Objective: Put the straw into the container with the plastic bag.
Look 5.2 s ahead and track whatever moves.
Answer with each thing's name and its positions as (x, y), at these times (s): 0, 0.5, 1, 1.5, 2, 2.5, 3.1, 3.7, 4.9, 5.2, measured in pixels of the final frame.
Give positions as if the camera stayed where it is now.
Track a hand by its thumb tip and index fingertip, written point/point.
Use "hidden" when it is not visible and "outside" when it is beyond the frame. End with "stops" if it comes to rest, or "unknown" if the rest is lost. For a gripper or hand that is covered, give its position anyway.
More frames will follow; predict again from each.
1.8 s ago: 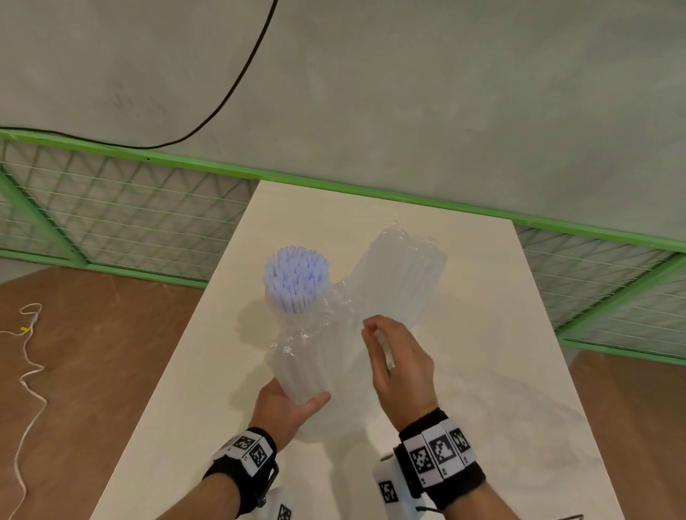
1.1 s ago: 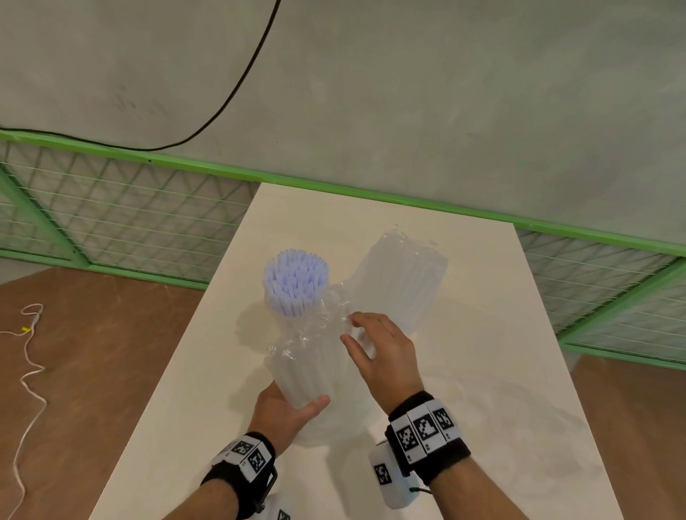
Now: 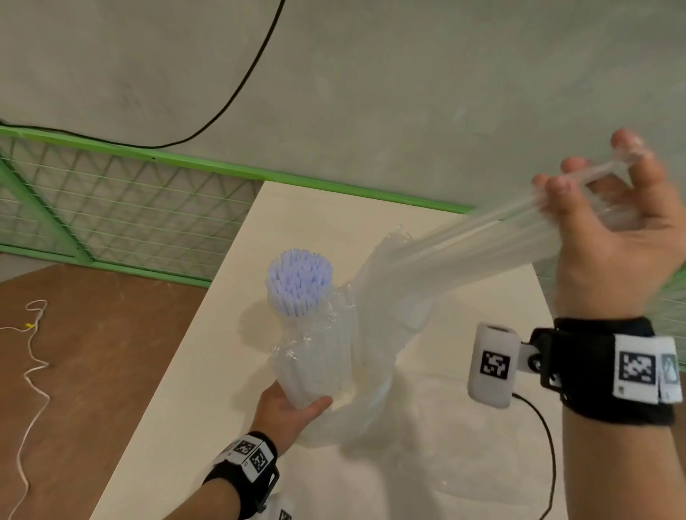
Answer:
bundle of clear wrapped straws: (315, 362) (315, 361) (315, 361) (315, 361) (304, 368) (305, 368) (307, 368) (309, 366) (307, 367) (302, 373)
handful of clear wrapped straws: (498, 238) (405, 289) hidden hidden hidden hidden hidden hidden hidden hidden
handful of clear wrapped straws: hidden hidden hidden hidden hidden (349, 336) (364, 343) (408, 308) hidden hidden
right hand: (551, 181)/(603, 145) (413, 256)/(417, 231) (378, 275)/(386, 233) (362, 291)/(363, 257) (320, 368)/(329, 304) (336, 334)/(340, 310) (353, 326)/(356, 323) (414, 255)/(424, 239) (351, 319)/(339, 269) (331, 338)/(322, 305)

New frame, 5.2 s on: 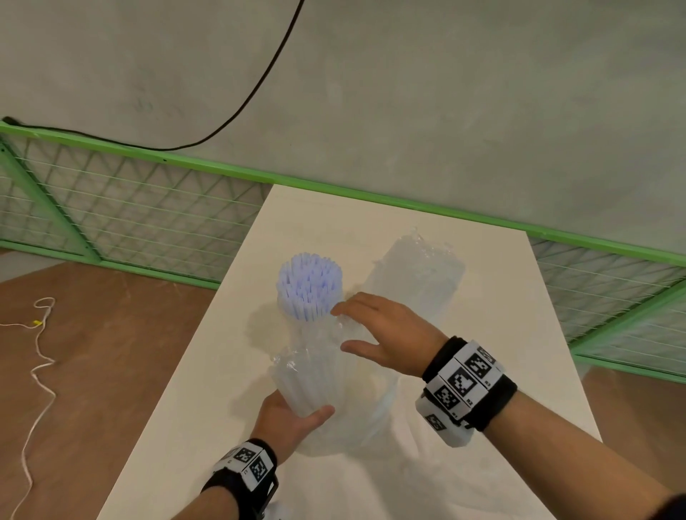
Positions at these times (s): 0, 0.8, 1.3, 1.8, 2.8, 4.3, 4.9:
handful of clear wrapped straws: hidden (347, 336) (353, 338) (406, 298) hidden hidden hidden
right hand: (341, 342)/(332, 310) (333, 335)/(329, 319) (336, 331)/(337, 325) (424, 230)/(433, 226) (388, 297)/(390, 254) (362, 298)/(356, 261) (325, 360)/(335, 274)

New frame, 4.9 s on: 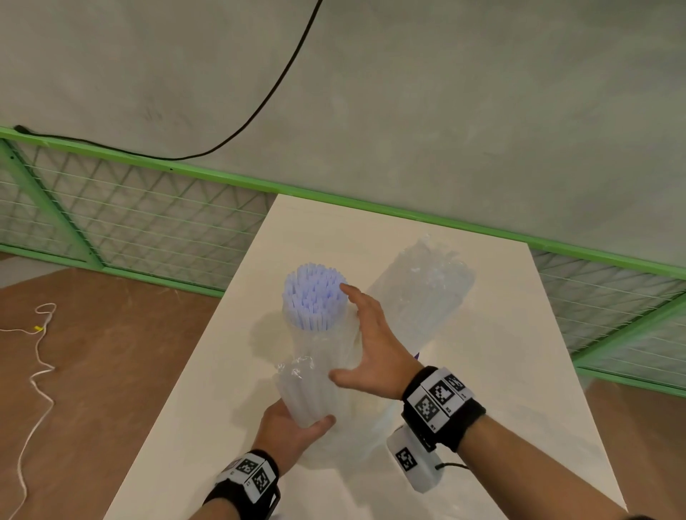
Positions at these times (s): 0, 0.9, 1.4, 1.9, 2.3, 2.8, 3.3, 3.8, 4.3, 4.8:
handful of clear wrapped straws: hidden hidden hidden (332, 346) (341, 350) (374, 358) (458, 267) (411, 302) hidden hidden
right hand: (330, 371)/(341, 285) (322, 331)/(346, 285) (344, 334)/(346, 295) (315, 346)/(320, 323) (335, 348)/(326, 334) (372, 307)/(382, 299) (498, 190)/(512, 188) (415, 269)/(409, 253) (375, 325)/(362, 302) (338, 398)/(318, 342)

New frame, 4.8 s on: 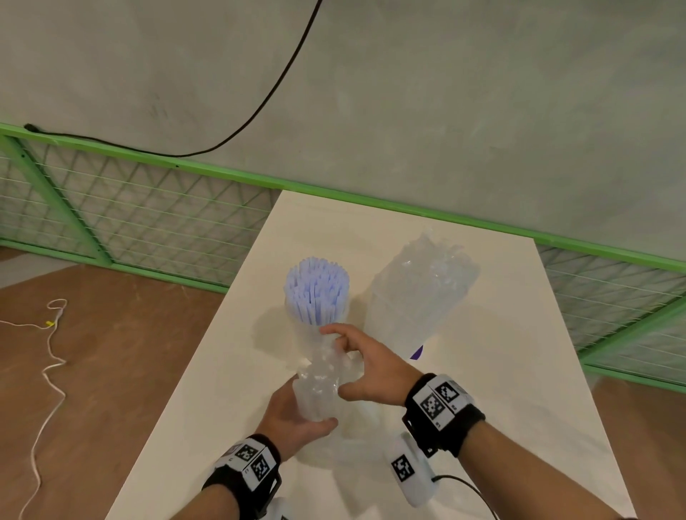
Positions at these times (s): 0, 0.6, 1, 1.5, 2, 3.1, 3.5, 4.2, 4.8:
bundle of clear wrapped straws: (319, 389) (318, 389) (314, 379) (308, 371) (310, 369) (312, 363) (315, 365) (338, 365) (334, 365)
handful of clear wrapped straws: (349, 367) (355, 367) (354, 370) (360, 372) (367, 381) (439, 270) hidden hidden hidden
left hand: (338, 423)/(327, 385) (349, 419)/(326, 360) (345, 401)/(333, 368) (338, 390)/(330, 361) (336, 383)/(328, 360) (340, 380)/(326, 356) (342, 379)/(327, 356) (365, 380)/(352, 359) (374, 388)/(363, 360)
right hand: (341, 390)/(321, 335) (342, 384)/(329, 355) (340, 385)/(335, 359) (339, 366)/(341, 360) (346, 369)/(345, 368) (444, 215)/(456, 206) (405, 299)/(397, 272) (353, 369)/(349, 314) (353, 363)/(360, 348)

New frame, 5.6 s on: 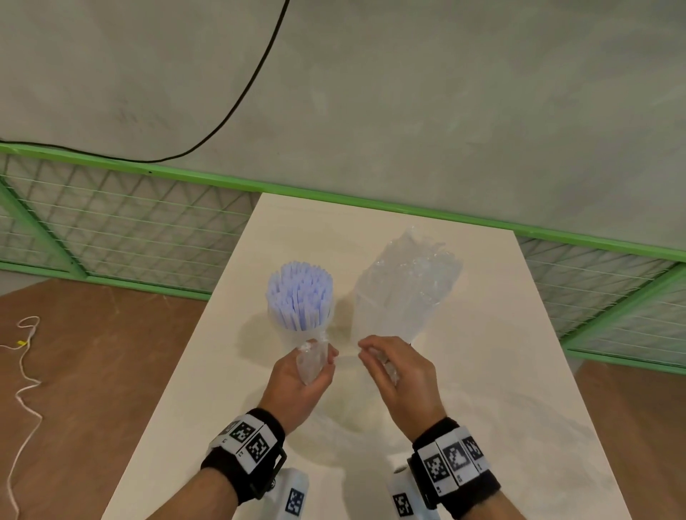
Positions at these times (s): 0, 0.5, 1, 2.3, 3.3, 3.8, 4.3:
handful of clear wrapped straws: (384, 368) (438, 303) (483, 243) (441, 237) (457, 233) (429, 267) hidden
left hand: (333, 362)/(336, 359) (335, 361)/(338, 367) stops
right hand: (364, 355)/(362, 344) (466, 247)/(478, 229) (517, 178)/(528, 159) (451, 162)/(456, 138) (488, 164)/(496, 148) (420, 212)/(419, 193) (391, 295)/(389, 255)

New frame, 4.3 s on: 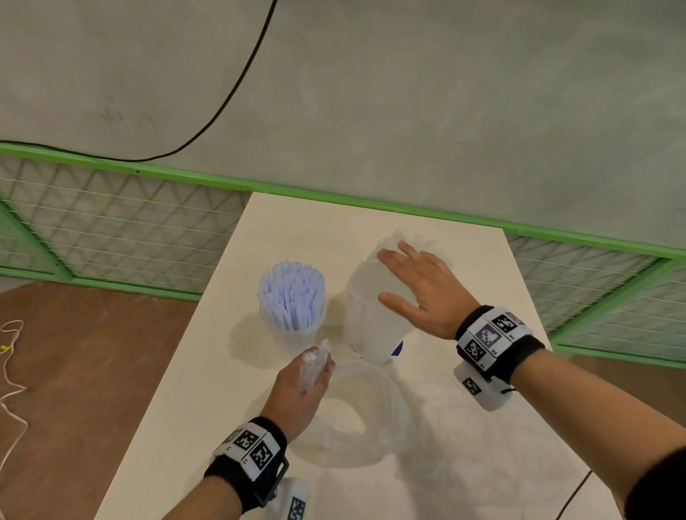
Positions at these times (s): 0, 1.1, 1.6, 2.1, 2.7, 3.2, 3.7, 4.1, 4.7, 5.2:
bundle of clear wrapped straws: (313, 366) (355, 351) (435, 267) (435, 271) (415, 290) hidden hidden hidden hidden hidden
left hand: (329, 363)/(332, 370) (332, 389)/(325, 364) (368, 322)/(373, 279) (370, 314)/(377, 299) (386, 304)/(380, 302) (381, 325)/(371, 324) (395, 329)/(381, 275) (407, 338)/(365, 266) (385, 281)/(392, 240) (393, 251)/(377, 232)
right hand: (383, 293)/(380, 254) (367, 288)/(374, 291) (464, 174)/(472, 188) (451, 187)/(461, 193) (421, 251)/(420, 250) (414, 299)/(402, 272) (414, 305)/(404, 269) (404, 298)/(387, 293) (411, 270)/(404, 241) (401, 253)/(428, 238)

